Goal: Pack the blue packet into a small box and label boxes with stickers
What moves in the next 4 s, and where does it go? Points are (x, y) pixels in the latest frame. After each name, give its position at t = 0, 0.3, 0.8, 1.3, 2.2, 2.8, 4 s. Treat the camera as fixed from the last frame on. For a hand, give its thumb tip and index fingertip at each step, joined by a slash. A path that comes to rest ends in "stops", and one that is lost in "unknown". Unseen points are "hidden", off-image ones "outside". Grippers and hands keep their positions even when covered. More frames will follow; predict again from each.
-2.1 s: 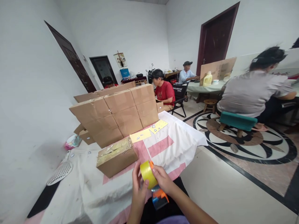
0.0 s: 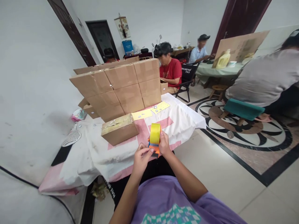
orange and blue tape dispenser with yellow tape: (155, 139) (154, 138) (157, 132) (156, 136) (157, 119) stops
strip of clear tape: hidden (155, 150) (153, 150) (153, 158) (110, 153) (129, 146) (108, 126)
left hand: (153, 148)/(154, 150) (152, 150)/(154, 153) (151, 155)/(154, 159) (152, 157)/(154, 161) (113, 148)/(112, 150) (128, 150)/(127, 152) (106, 140)/(106, 133)
right hand: (161, 131)/(154, 137) (160, 128)/(155, 136) (166, 121)/(161, 127) (164, 123)/(159, 127) (153, 110)/(155, 112) (129, 141)/(129, 143) (106, 128)/(109, 122)

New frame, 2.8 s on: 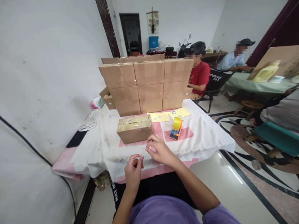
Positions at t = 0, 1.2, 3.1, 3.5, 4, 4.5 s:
small taped cardboard box: (135, 129) (134, 129) (137, 123) stops
small blue-edged white sticker: hidden hidden (174, 107) (173, 110) (172, 114) (168, 115)
strip of clear tape: (144, 154) (125, 123) hidden hidden hidden hidden
left hand: (142, 157)/(140, 158) (121, 138)/(121, 130) unknown
right hand: (146, 149)/(146, 151) (122, 124)/(126, 118) (176, 108)/(177, 106) (176, 111)/(176, 110) (175, 113)/(175, 111) (170, 116)/(170, 114)

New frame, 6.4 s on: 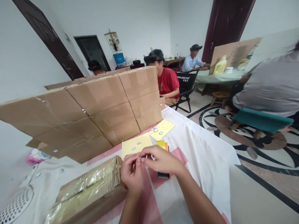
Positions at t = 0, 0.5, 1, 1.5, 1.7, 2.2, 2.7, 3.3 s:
small taped cardboard box: (89, 193) (89, 193) (95, 188) (95, 195) (95, 194) (95, 194) (95, 196) hidden
small blue-edged white sticker: (140, 156) (141, 156) (136, 159) (127, 184) (126, 184) (127, 185) (126, 185) hidden
left hand: (138, 158)/(139, 158) (139, 161)/(137, 159) (68, 176)/(53, 180) (71, 179)/(69, 185) (71, 180)/(70, 185) stops
right hand: (144, 161)/(140, 165) (147, 154)/(144, 159) (139, 158)/(138, 162) (132, 179)/(130, 184) (131, 181)/(129, 186) (130, 181)/(129, 187) (127, 185)/(131, 182) (127, 189)/(127, 189)

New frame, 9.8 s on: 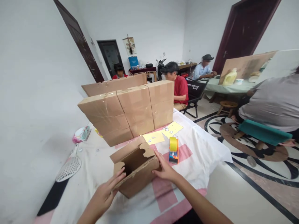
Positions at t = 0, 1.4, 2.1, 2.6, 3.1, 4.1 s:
small cardboard box with notched flaps: (135, 168) (144, 170) (134, 175) (114, 165) (127, 165) (129, 171)
light blue and pink packet: (82, 134) (80, 132) (95, 138) (120, 148) (145, 126) (123, 175)
left hand: (117, 186)/(126, 175) (88, 135)/(85, 136) unknown

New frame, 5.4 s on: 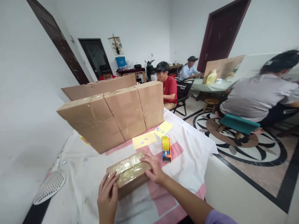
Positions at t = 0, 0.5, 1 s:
small cardboard box with notched flaps: (129, 173) (131, 166) (130, 169)
right hand: (145, 171)/(142, 161) (144, 178)/(142, 162) (145, 179)/(142, 165)

